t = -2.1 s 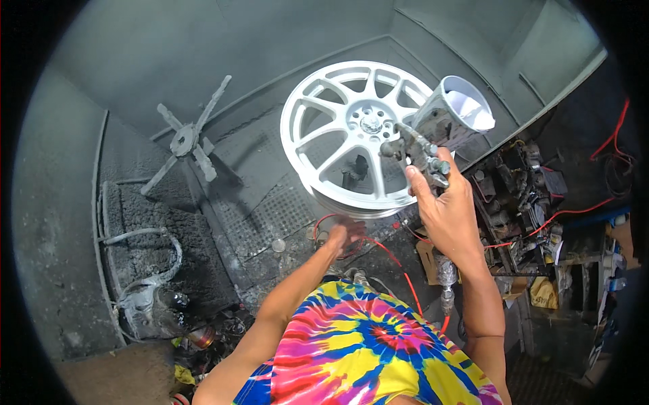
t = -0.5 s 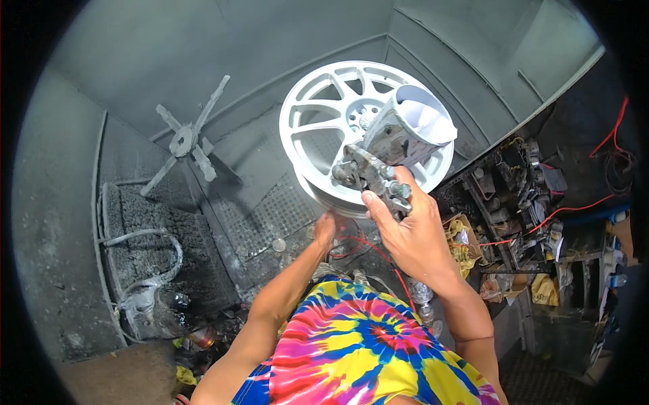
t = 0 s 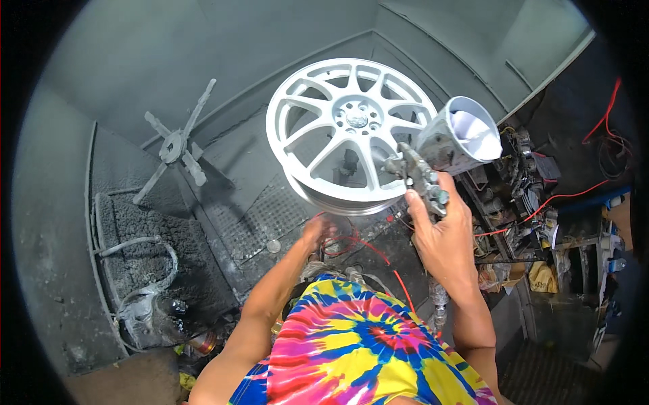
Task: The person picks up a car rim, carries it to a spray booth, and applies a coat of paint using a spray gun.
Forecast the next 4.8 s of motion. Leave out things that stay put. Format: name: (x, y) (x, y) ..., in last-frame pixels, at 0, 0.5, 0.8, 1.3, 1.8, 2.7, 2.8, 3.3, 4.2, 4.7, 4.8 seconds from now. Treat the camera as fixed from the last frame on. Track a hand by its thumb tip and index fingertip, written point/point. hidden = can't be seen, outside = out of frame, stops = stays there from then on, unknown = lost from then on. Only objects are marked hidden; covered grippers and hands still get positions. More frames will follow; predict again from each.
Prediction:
white car rim: (354, 129) (356, 127) (356, 129) (357, 129) (357, 128) (352, 129) (353, 128) (361, 139) (372, 155) stops
paint spray gun with cup: (434, 165) (415, 158) (396, 165) (432, 155) (400, 150) (428, 144) (438, 126) (381, 86) (394, 59) (399, 57) (400, 55)
left hand: (328, 218)/(333, 218) (306, 201)/(312, 200) (323, 210)/(330, 209) (331, 214)/(336, 214) (306, 195)/(310, 196) (358, 214)/(361, 218) (356, 215)/(358, 218) (306, 208)/(311, 207) (298, 149)/(314, 149) (296, 182)/(313, 184) (296, 189)/(313, 195)
right hand: (413, 195)/(422, 180) (397, 189)/(405, 179) (381, 201)/(389, 188) (410, 183)/(420, 171) (381, 182)/(391, 169) (406, 172)/(414, 164) (422, 154)/(424, 152) (378, 107)/(380, 110) (380, 75)/(387, 82) (383, 73)/(397, 74) (384, 71)/(396, 72)

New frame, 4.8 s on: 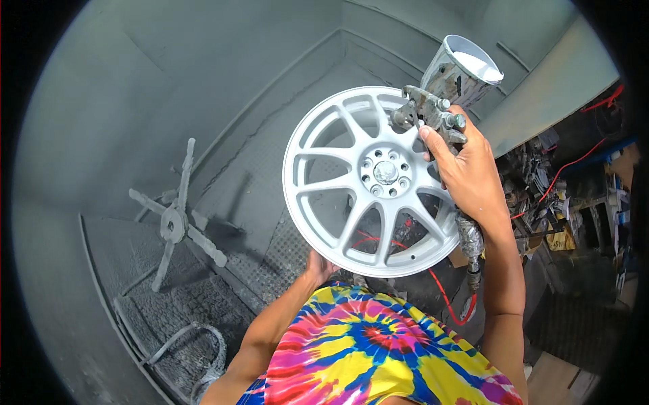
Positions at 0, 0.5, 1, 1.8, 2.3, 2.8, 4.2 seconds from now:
paint spray gun with cup: (436, 104) (411, 125) (414, 122) (437, 108) (423, 112) (432, 107) (429, 109)
left hand: (319, 236)/(337, 236) (295, 215)/(309, 209) (300, 218)/(311, 215) (301, 217)/(311, 216) (305, 219)/(312, 217) (327, 248)/(337, 248) (310, 245)/(317, 238)
right hand: (424, 132)/(432, 124) (402, 154)/(406, 150) (401, 150)/(407, 141) (422, 135)/(431, 130) (407, 141)/(413, 137) (414, 134)/(422, 129) (412, 140)/(421, 133)

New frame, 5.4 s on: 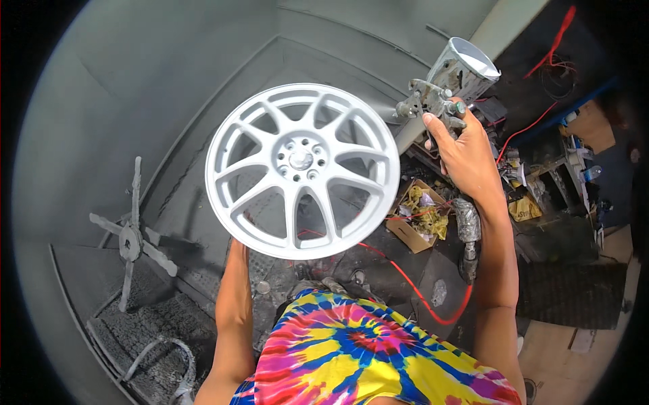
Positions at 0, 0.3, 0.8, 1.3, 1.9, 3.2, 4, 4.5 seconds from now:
white car rim: (302, 168) (307, 169) (319, 179) (329, 171) (329, 171) (349, 158) (356, 153) (357, 153)
paint spray gun with cup: (441, 98) (470, 123) (488, 168) (486, 206) (379, 151) (542, 187) (550, 186) (550, 131)
left hand: (231, 204)/(241, 197) (267, 244)/(277, 234) (294, 254)/(303, 251) (339, 288)/(344, 287) (323, 288)/(328, 287) (356, 226)/(356, 221) (373, 215)/(376, 209) (376, 215)/(378, 210)
right hand: (428, 118)/(432, 114) (463, 142)/(464, 133) (486, 194)/(482, 179) (485, 234)/(478, 216) (393, 194)/(390, 173) (543, 207)/(536, 198) (551, 215)/(541, 194) (552, 153)/(542, 142)

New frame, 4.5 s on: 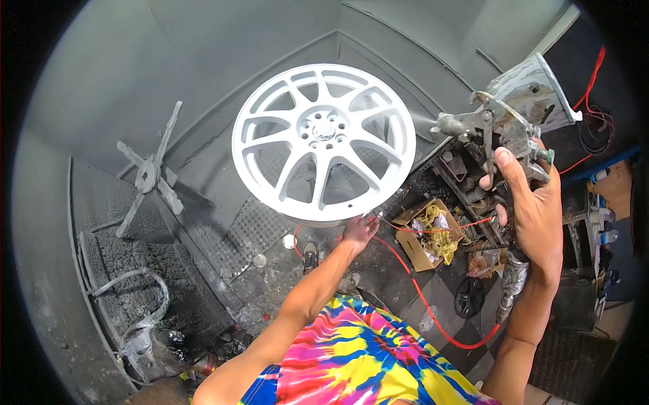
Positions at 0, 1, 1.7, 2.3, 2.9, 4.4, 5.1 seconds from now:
paint spray gun with cup: (507, 127) (451, 120) (491, 107) (437, 251) (454, 255) (512, 164) (500, 127)
left hand: (361, 212)/(366, 208) (263, 207)/(287, 203) (274, 224)/(301, 221) (288, 231)/(313, 224) (269, 227)/(295, 220) (262, 189)/(277, 190) (250, 173)/(265, 174)
right hand: (501, 152)/(500, 144) (445, 148)/(443, 136) (476, 123)/(474, 121) (416, 286)/(424, 261) (436, 279)/(449, 261) (502, 176)/(500, 170) (497, 147)/(494, 137)

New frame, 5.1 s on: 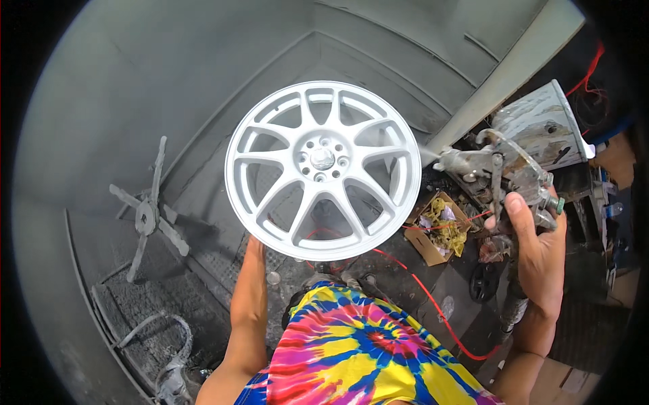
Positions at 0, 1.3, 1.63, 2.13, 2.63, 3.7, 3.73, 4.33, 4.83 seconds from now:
paint spray gun with cup: (512, 170) (440, 122) (503, 143) (486, 129) (478, 185) (249, 147) (249, 144) (266, 60) (430, 45)
left hand: (248, 202)/(263, 199) (294, 247)/(313, 237) (296, 235)/(313, 234) (254, 219)/(272, 214) (268, 249)/(292, 240) (326, 257)/(337, 255) (347, 264)/(356, 265) (279, 241)/(283, 235) (279, 242)/(285, 238)
right hand: (508, 198)/(505, 179) (439, 154)/(435, 152) (497, 172)/(491, 157) (481, 155)/(478, 147) (477, 213)/(477, 191) (254, 180)/(270, 159) (247, 177)/(264, 157) (251, 87)/(267, 80) (412, 57)/(418, 58)

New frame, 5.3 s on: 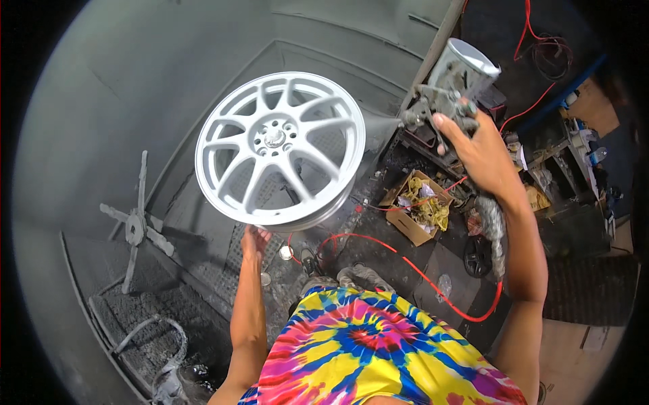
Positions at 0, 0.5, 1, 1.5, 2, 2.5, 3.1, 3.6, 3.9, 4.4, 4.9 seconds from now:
white car rim: (280, 147) (286, 137) (263, 144) (260, 147) (257, 148) (269, 144) (272, 147) (285, 155) (286, 157) (289, 159) (291, 161)
paint spray gun with cup: (442, 102) (436, 224) (408, 263) (424, 245) (436, 225) (472, 124) (424, 74) (425, 87) (393, 67) outside (403, 68)
left hand: (248, 222)/(259, 223) (311, 212)/(323, 206) (253, 223)/(268, 217) (254, 238)/(281, 229) (273, 230)/(291, 220) (245, 232)/(264, 220) (255, 236)/(272, 219) (245, 240)/(259, 227) unknown
right hand: (435, 119)/(436, 118) (426, 257)/(429, 246) (392, 297)/(399, 268) (409, 272)/(419, 249) (421, 252)/(429, 234) (460, 148)/(459, 140) (417, 98)/(412, 95) (427, 118)/(427, 102) (393, 103)/(397, 93) (347, 23)/(363, 22) (419, 93)/(415, 96)

